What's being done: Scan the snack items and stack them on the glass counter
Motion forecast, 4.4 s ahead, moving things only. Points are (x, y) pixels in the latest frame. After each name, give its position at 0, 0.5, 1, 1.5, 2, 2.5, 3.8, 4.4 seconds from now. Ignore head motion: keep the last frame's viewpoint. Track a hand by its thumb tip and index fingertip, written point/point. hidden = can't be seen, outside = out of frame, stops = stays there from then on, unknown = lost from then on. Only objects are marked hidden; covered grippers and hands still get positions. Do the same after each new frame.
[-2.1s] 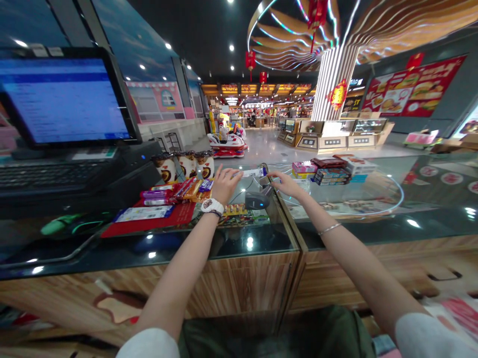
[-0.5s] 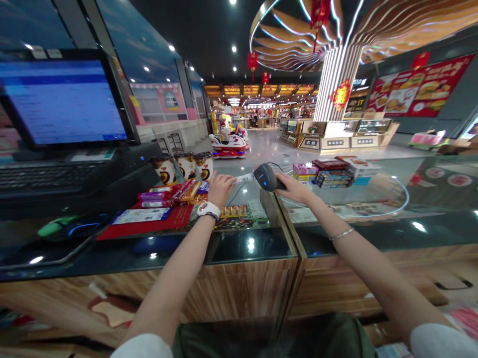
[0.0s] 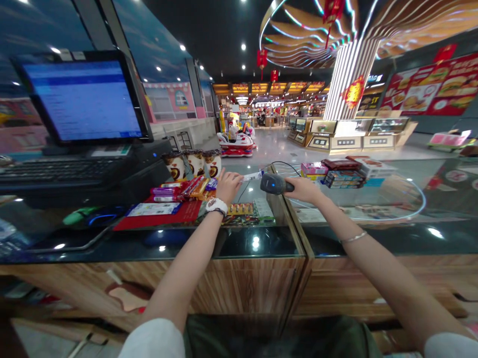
dark gray barcode scanner: (275, 184) (275, 184) (274, 185) (272, 191) (262, 201) stops
white and blue snack stick: (249, 176) (249, 178) (249, 178) (251, 178) (250, 178) (251, 177) (305, 171) (298, 176)
left hand: (240, 183)/(245, 179) (239, 184)/(244, 181) (240, 183)/(244, 180) (240, 184)/(245, 180) (241, 183)/(245, 179) (243, 183)/(246, 179) (310, 187)/(313, 183) (306, 189)/(301, 180)
right hand: (283, 193)/(281, 186) (283, 193)/(281, 186) (282, 194)/(281, 186) (281, 199)/(272, 187) (278, 202)/(265, 196) (280, 203)/(261, 194) (320, 173)/(314, 167) (310, 175)/(304, 172)

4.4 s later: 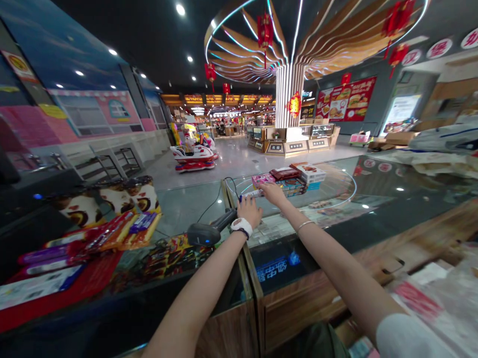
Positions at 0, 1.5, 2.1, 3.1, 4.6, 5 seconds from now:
white and blue snack stick: (252, 194) (251, 197) (261, 199) stops
white and blue snack stick: (34, 283) (34, 283) (34, 283) (34, 283) (54, 302) (111, 261)
left hand: (260, 208)/(255, 199) (257, 211)/(255, 194) (209, 239)/(206, 217) (19, 329)/(13, 303) (50, 313)/(62, 298) (108, 270)/(113, 255)
right hand: (263, 192)/(257, 189) (261, 204)/(255, 189) (224, 231)/(214, 211) (53, 326)/(41, 297) (87, 293)/(82, 289) (135, 256)/(129, 251)

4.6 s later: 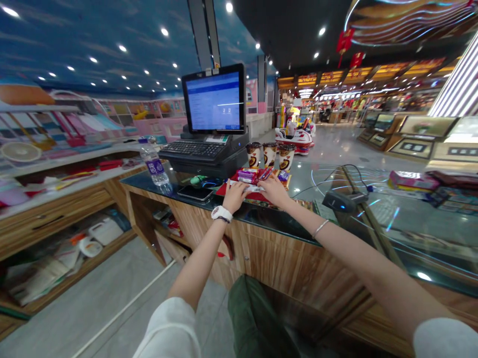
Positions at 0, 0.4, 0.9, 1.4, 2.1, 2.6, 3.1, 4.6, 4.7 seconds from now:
dark gray barcode scanner: (342, 202) (342, 202) (342, 202) (342, 202) (342, 202) (342, 194) (339, 196) (358, 177) (359, 176)
white and blue snack stick: (250, 187) (278, 179) (323, 174) (343, 168) (343, 172) (333, 168) (332, 170) (324, 167) (325, 167)
left hand: (250, 191)/(251, 188) (277, 183)/(278, 177) (316, 178)/(318, 171) (334, 173)/(337, 167) (329, 175)/(333, 170) (322, 172)/(324, 168) (322, 173)/(325, 168) (314, 171)/(317, 167) (313, 171)/(316, 167)
right hand: (262, 190)/(258, 188) (290, 182)/(285, 178) (331, 178)/(325, 173) (350, 173)/(344, 167) (351, 174)/(345, 167) (364, 193)/(346, 181) (354, 201)/(335, 191) (359, 189)/(358, 179) (359, 189)/(358, 181)

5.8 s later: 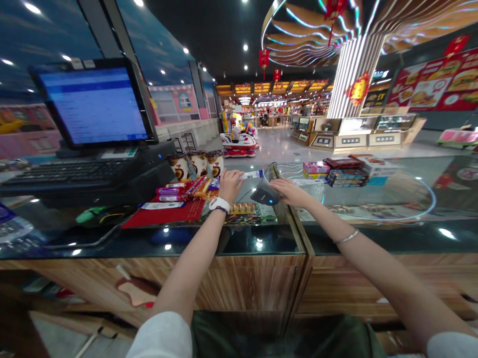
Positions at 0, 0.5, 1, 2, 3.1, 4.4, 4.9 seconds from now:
white and blue snack stick: (250, 175) (250, 174) (250, 174) (297, 166) (303, 176) (306, 183) (306, 181)
left hand: (243, 179)/(245, 175) (243, 179)/(245, 174) (245, 179)/(247, 174) (290, 170)/(291, 165) (302, 184)/(302, 185) (303, 185)/(298, 177) (306, 187)/(304, 175)
right hand: (279, 197)/(263, 187) (277, 192)/(259, 190) (284, 194)/(265, 191) (310, 174)/(305, 166) (317, 174)/(311, 174) (308, 187)/(312, 177) (308, 189)/(305, 176)

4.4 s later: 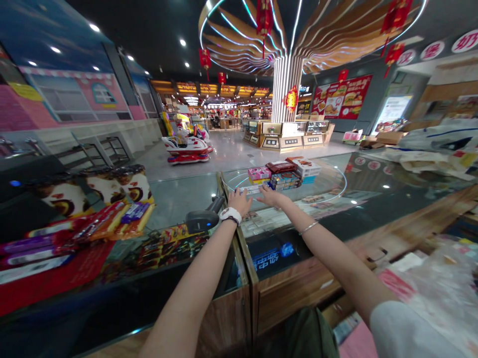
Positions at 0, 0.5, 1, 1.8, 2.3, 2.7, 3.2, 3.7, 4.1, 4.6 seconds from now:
white and blue snack stick: (31, 271) (31, 271) (31, 271) (31, 271) (31, 271) (31, 271) (44, 295) (81, 274) (145, 226) (202, 200)
left hand: (251, 198)/(246, 189) (253, 200)/(250, 187) (218, 210)/(219, 194) (61, 281)/(69, 256) (25, 306)/(30, 281) (35, 303)/(46, 281) (39, 302)/(49, 289) (75, 282)/(76, 272) (136, 238)/(139, 226) (193, 208)/(198, 198)
right hand: (256, 199)/(259, 187) (256, 201)/(252, 188) (235, 202)/(229, 190) (102, 280)/(86, 260) (49, 307)/(43, 286) (51, 304)/(57, 282) (63, 287)/(65, 285) (96, 271)/(90, 266) (160, 228)/(150, 224) (211, 203)/(202, 195)

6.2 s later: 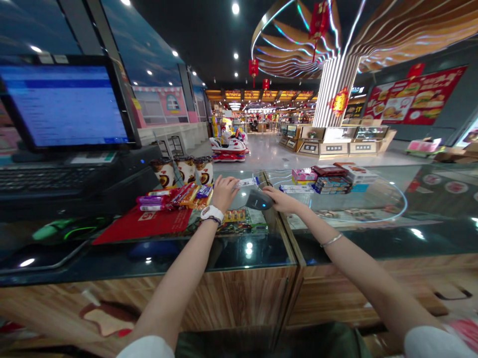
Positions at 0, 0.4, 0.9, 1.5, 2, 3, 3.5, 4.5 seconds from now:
dark gray barcode scanner: (260, 200) (285, 169) (260, 195) (257, 193) (257, 193) (250, 210) (250, 210) (245, 205)
white and blue snack stick: (246, 182) (244, 183) (238, 182) (237, 184) (236, 185) (241, 182) (248, 183) (296, 176)
left hand: (238, 188)/(240, 182) (237, 189)/(239, 182) (229, 188)/(232, 183) (229, 190)/(231, 184) (228, 190)/(231, 184) (232, 189)/(235, 183) (239, 188)/(242, 181) (293, 179)/(296, 178)
right hand: (272, 204)/(256, 196) (277, 183)/(275, 180) (266, 204)/(259, 194) (265, 202)/(261, 193) (265, 202)/(262, 192) (265, 212)/(250, 204) (267, 211)/(250, 205) (305, 180)/(299, 174)

